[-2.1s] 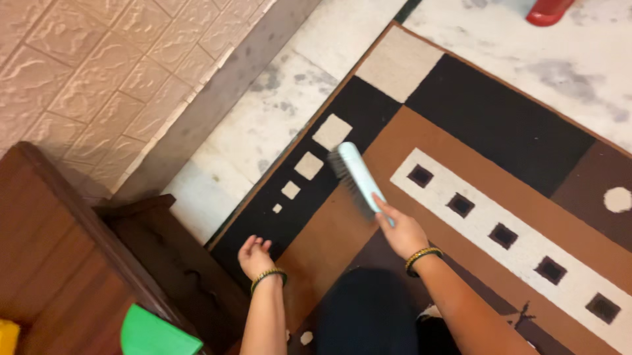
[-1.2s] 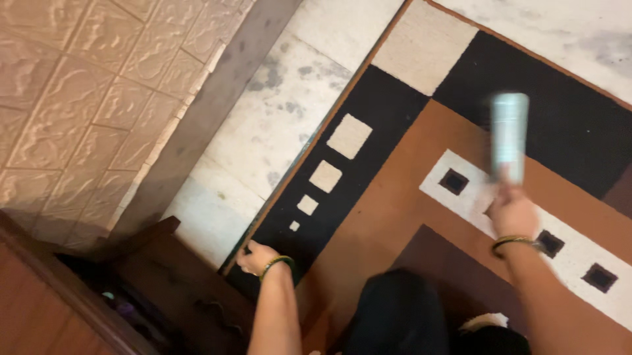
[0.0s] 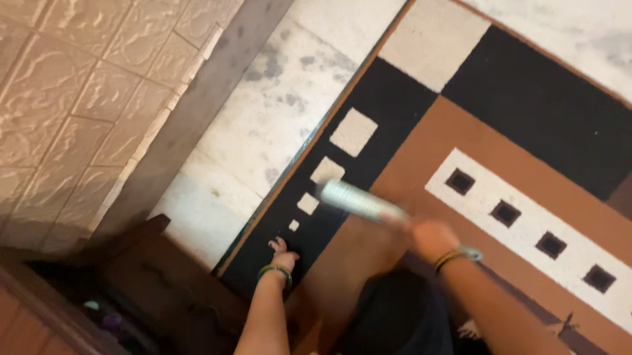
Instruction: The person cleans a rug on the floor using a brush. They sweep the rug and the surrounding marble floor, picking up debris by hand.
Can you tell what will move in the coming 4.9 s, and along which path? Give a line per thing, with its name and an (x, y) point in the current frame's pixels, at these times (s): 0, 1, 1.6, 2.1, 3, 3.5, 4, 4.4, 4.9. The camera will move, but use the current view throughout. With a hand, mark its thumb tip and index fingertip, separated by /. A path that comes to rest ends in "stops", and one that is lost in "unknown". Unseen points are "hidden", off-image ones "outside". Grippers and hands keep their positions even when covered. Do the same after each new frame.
light blue hand brush: (377, 209) (390, 201) (484, 231) (542, 292) outside outside outside outside (397, 270)
left hand: (299, 254)/(277, 234) (304, 267)/(275, 250) (424, 251)/(415, 223) (499, 292)/(499, 261) (602, 318)/(611, 284) (618, 326)/(630, 295) (589, 301)/(596, 268) (536, 271)/(536, 259) (320, 245)/(316, 243)
right hand: (408, 230)/(391, 213) (417, 238)/(401, 214) (497, 279)/(495, 252) (547, 350)/(548, 323) outside outside outside outside (428, 304)/(411, 275)

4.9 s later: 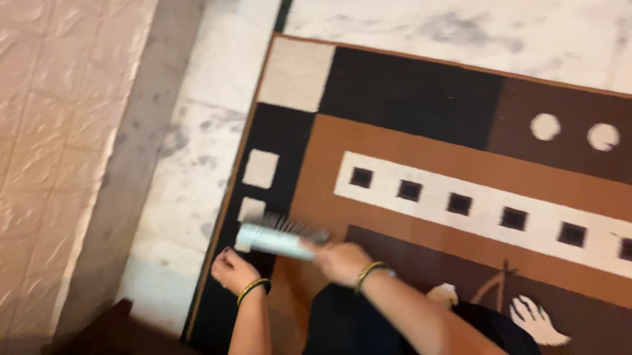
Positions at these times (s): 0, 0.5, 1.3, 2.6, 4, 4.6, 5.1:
light blue hand brush: (289, 244) (426, 139) (264, 160) (402, 30) (302, 42) (356, 78) (347, 163)
left hand: (228, 249)/(228, 250) (222, 258)/(219, 258) (163, 254)/(153, 256) (282, 144)/(232, 143) (287, 145)/(235, 141) (276, 144)/(229, 144) (335, 151)/(332, 150)
right hand: (322, 261)/(303, 244) (431, 171)/(430, 163) (287, 178)/(297, 188) (392, 62)/(394, 56) (317, 61)/(321, 67) (377, 111)/(384, 122) (372, 184)/(375, 184)

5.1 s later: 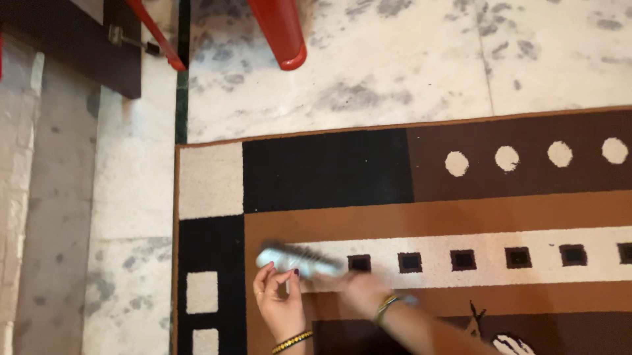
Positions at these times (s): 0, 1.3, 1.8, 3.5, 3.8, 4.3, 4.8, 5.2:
light blue hand brush: (311, 264) (449, 183) (365, 234) (370, 226) (407, 264) (364, 305) (413, 215) (487, 162)
left hand: (295, 274)/(292, 274) (348, 270)/(346, 266) (350, 266)/(348, 263) (317, 292)/(315, 287) (323, 294)/(321, 289) (321, 297)/(320, 292) (319, 293)/(318, 287) (330, 270)/(329, 268)
right hand: (343, 280)/(346, 275) (477, 215)/(473, 215) (399, 246)/(407, 248) (414, 258)/(399, 242) (444, 269)/(426, 261) (407, 312)/(394, 303) (451, 250)/(436, 245) (501, 205)/(493, 190)

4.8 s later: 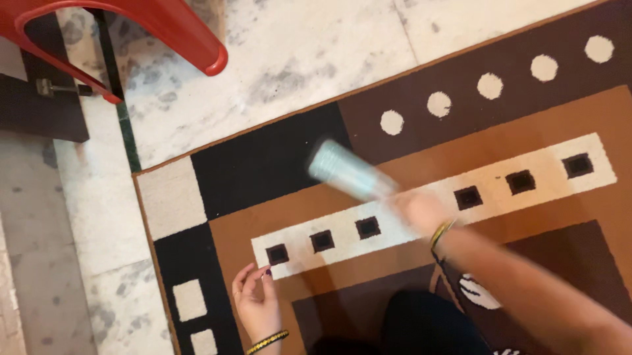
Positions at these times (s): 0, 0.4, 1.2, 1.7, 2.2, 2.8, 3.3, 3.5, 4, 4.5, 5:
light blue hand brush: (357, 177) (418, 105) (299, 224) (322, 141) (330, 111) (420, 137) (425, 148) (427, 156) (432, 148) (543, 319) outside
left hand: (268, 273)/(267, 269) (272, 251)/(272, 248) (268, 255)/(267, 252) (261, 272)/(258, 269) (274, 237)/(270, 232) (369, 147)/(311, 140) (378, 159)/(319, 149) (381, 163)/(323, 151) (378, 184)/(341, 156) (378, 181)/(366, 149) (364, 166)/(363, 143)
right hand: (397, 202)/(386, 201) (440, 145)/(431, 132) (330, 219)/(338, 212) (342, 167)/(344, 171) (351, 135)/(346, 121) (413, 160)/(410, 179) (422, 168)/(418, 186) (427, 176)/(422, 192) (430, 175)/(424, 192) (495, 349)/(496, 346) outside

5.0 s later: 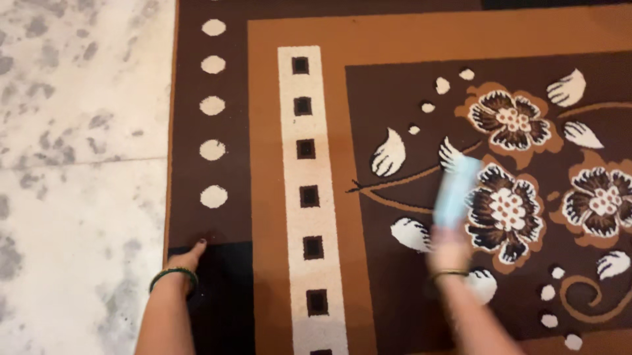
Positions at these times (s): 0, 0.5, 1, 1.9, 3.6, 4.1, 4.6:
light blue hand brush: (455, 202) (428, 194) (228, 213) (364, 189) (536, 120) (360, 90) (290, 132)
left hand: (207, 256)/(184, 252) (275, 242)/(263, 247) (289, 233)/(287, 227) (262, 231)/(259, 225) (258, 241)/(213, 223) (261, 241)/(218, 223) (262, 236)/(219, 217)
right hand: (436, 232)/(444, 232) (425, 225)/(440, 212) (269, 287)/(264, 270) (362, 235)/(376, 216) (521, 119)/(525, 125) (384, 123)/(385, 122) (332, 145)/(332, 130)

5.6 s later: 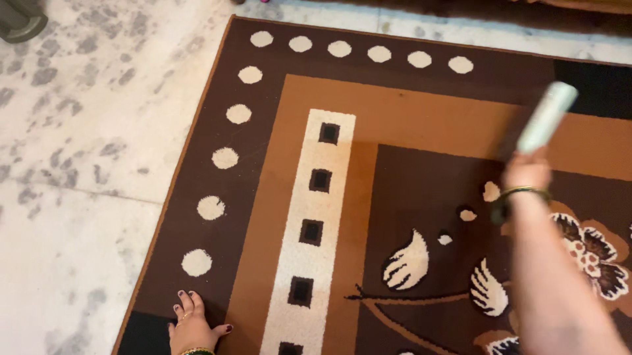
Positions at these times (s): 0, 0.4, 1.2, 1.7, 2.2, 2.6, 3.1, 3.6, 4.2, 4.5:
light blue hand brush: (539, 126) (293, 151) (206, 189) (175, 191) (183, 196) (348, 206) (128, 274) (150, 275) (120, 285) (64, 320)
left hand: (229, 330)/(191, 291) (228, 331)/(189, 293) (229, 335)/(190, 295) (231, 333)/(190, 296) (223, 342)/(182, 305) (198, 353)/(171, 306) outside outside outside outside
right hand: (513, 151)/(523, 145) (310, 190)/(314, 180) (248, 210)/(248, 189) (212, 207)/(213, 184) (204, 222)/(210, 206) (335, 252)/(357, 233) (144, 317)/(167, 288) (140, 315)/(162, 285) (128, 324)/(148, 293) outside/(108, 321)

